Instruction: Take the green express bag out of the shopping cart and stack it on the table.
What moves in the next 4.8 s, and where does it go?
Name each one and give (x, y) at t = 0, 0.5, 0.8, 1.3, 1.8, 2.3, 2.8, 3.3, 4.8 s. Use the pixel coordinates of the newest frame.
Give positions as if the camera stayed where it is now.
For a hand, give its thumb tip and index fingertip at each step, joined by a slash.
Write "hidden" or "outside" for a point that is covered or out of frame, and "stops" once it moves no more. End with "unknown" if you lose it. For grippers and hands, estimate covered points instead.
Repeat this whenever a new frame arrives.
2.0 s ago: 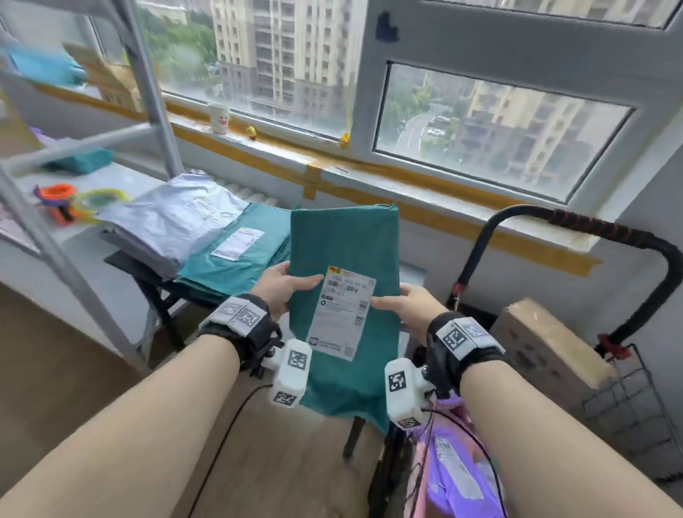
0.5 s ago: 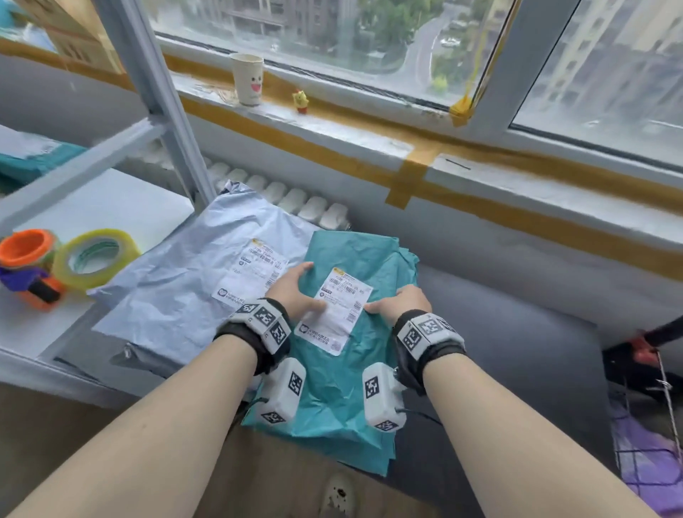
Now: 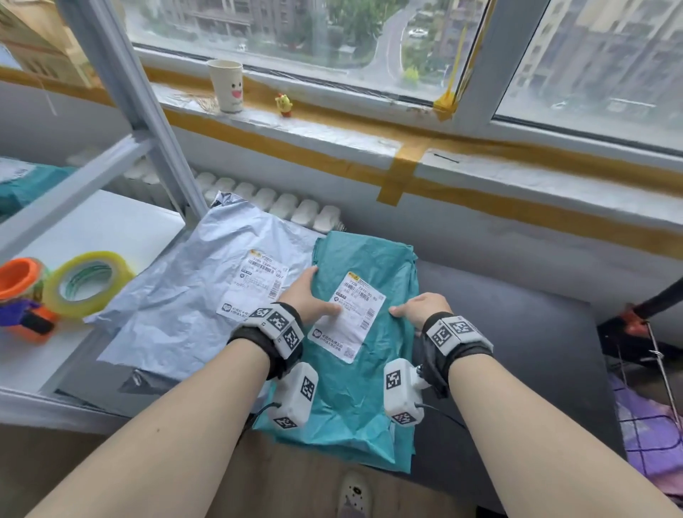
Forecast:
large green express bag: (350, 344) (337, 397) stops
small green express bag: hidden outside outside outside outside outside outside outside (538, 408)
left hand: (342, 308)/(316, 267) (408, 252)/(401, 240) (581, 330)/(568, 312) outside outside outside outside outside (472, 395)/(466, 398)
right hand: (385, 309)/(398, 310) (449, 300)/(452, 298) (613, 397)/(602, 383) outside outside outside outside outside (616, 462)/(621, 468)

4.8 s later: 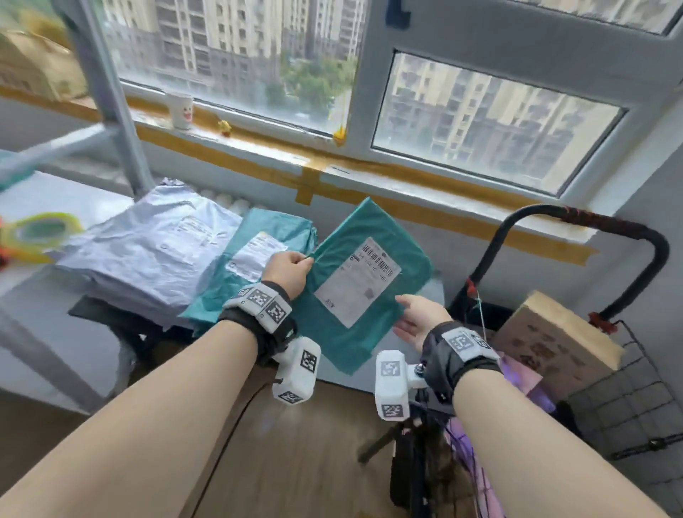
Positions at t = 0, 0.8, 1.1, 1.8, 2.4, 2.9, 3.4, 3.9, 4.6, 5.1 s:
small green express bag: (360, 283) (261, 242) (267, 248) (264, 252) (275, 249) stops
left hand: (310, 258)/(312, 268) (225, 232)/(220, 235) (245, 237)/(237, 213) (255, 248)/(251, 217) (281, 221)/(284, 211) (152, 231)/(136, 215) (132, 227)/(125, 233) (132, 214)/(118, 217) (287, 220)/(293, 217) (496, 360)/(492, 361)
right hand: (394, 302)/(394, 301) (288, 234)/(291, 230) (287, 244)/(309, 215) (277, 245)/(297, 224) (314, 230)/(310, 225) (197, 218)/(193, 216) (170, 244)/(180, 225) (164, 241)/(190, 220) (303, 244)/(305, 236) (514, 408)/(507, 400)

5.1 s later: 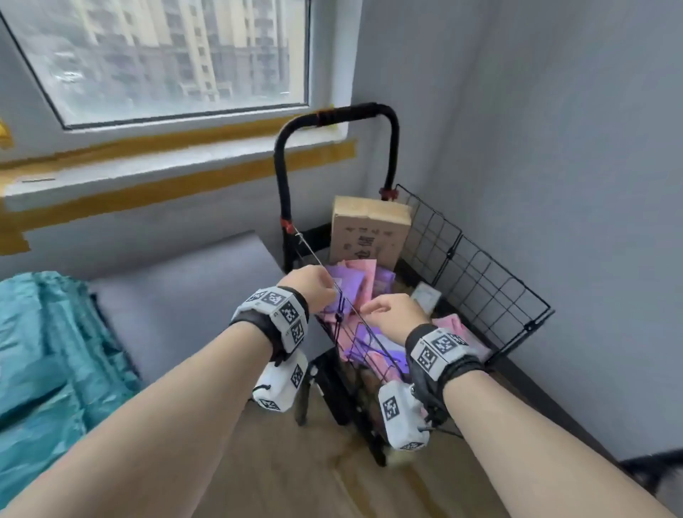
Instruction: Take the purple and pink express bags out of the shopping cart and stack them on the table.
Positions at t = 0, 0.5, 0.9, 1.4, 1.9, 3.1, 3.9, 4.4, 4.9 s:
flat purple express bag: (376, 347) (376, 347) (376, 347) (389, 355) (384, 322) (370, 292) (294, 251) (109, 356) (10, 416)
thick purple express bag: hidden (399, 360) (399, 360) (399, 360) (399, 360) (401, 329) (381, 244) (227, 297) (88, 275)
left hand: (332, 290)/(330, 291) (407, 288)/(400, 294) (382, 310)/(383, 309) (376, 337)/(368, 344) (400, 313)/(387, 322) (367, 289)/(363, 289) (295, 250)/(285, 245) (65, 373)/(61, 363) outside
right hand: (366, 317)/(358, 314) (472, 305)/(467, 302) (437, 317)/(435, 313) (418, 325)/(417, 331) (405, 314)/(399, 306) (419, 328)/(403, 332) (373, 224)/(375, 231) (242, 254)/(242, 255) (116, 235)/(113, 230)

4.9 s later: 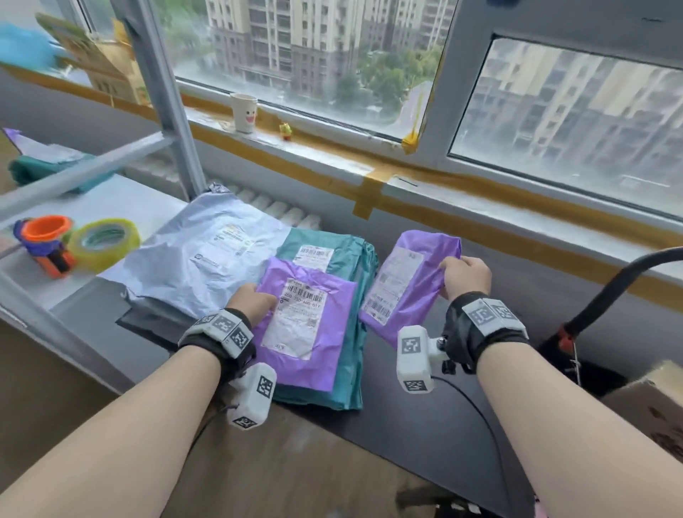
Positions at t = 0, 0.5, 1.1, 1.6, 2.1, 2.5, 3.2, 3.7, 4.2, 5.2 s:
flat purple express bag: (302, 323) (293, 321) (293, 321) (293, 321) (293, 321) (293, 321) (293, 321) (292, 324) (302, 264) (299, 266)
thick purple express bag: (409, 283) (397, 219) (333, 176) (313, 208) (258, 214) (293, 219) (251, 240) (247, 235) (256, 241) (246, 242)
left hand: (269, 306)/(270, 304) (279, 250)/(276, 247) (299, 172)/(303, 183) (296, 177)/(291, 164) (244, 216)/(243, 213) (281, 221)/(281, 220) (246, 251)/(242, 223) (255, 236)/(251, 210) (251, 256)/(251, 225) (241, 246)/(237, 222)
right hand: (440, 263)/(440, 257) (425, 196)/(422, 200) (358, 214)/(357, 191) (330, 223)/(333, 212) (269, 233)/(272, 229) (308, 230)/(319, 236) (267, 261)/(278, 243) (292, 281)/(304, 274) (301, 238)/(306, 221) (275, 263)/(295, 233)

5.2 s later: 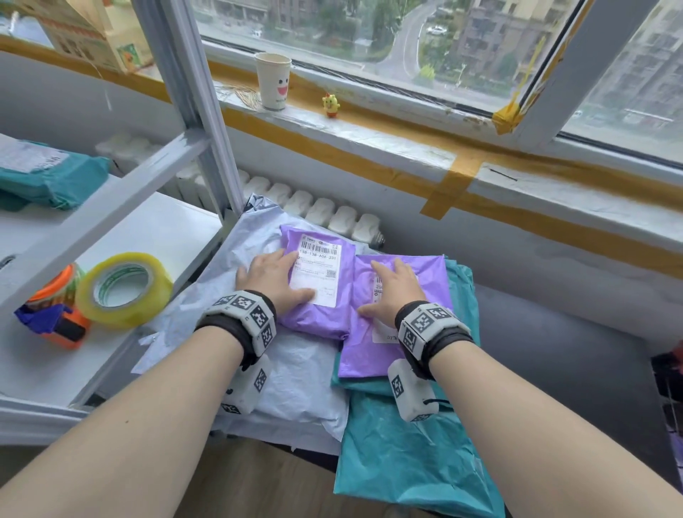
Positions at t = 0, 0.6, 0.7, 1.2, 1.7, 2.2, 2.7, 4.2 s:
flat purple express bag: (393, 313) (404, 302) stops
purple express bag with yellow-marked label: hidden hidden hidden hidden hidden outside outside (669, 463)
left hand: (311, 289)/(296, 250) (340, 307)/(331, 256) (333, 323)/(325, 270) (301, 329)/(295, 280) (320, 289)/(297, 240) (607, 408)/(607, 370) outside outside/(630, 478)
right hand: (358, 308)/(374, 259) (381, 303)/(392, 266) (373, 309)/(387, 270) (370, 332)/(402, 283) (409, 310)/(449, 280) (643, 444)/(631, 410) outside outside

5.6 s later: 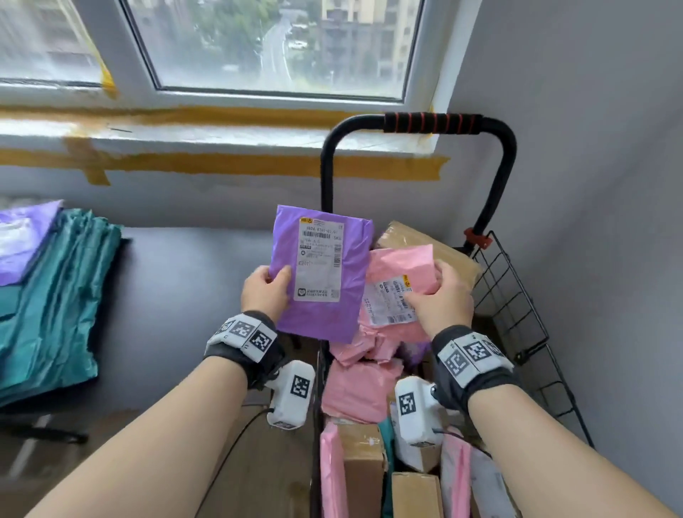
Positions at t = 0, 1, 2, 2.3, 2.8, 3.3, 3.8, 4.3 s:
purple express bag with yellow-marked label: (318, 272) outside outside outside outside outside outside outside
pink express bag: (397, 294) outside outside outside outside outside outside outside
left hand: (287, 267)/(282, 283) outside outside outside outside outside outside outside
right hand: (405, 291)/(429, 261) outside outside/(28, 198) outside/(42, 220) outside/(29, 236) (9, 225)/(35, 230) (11, 234)/(27, 231) (6, 233)/(26, 220)

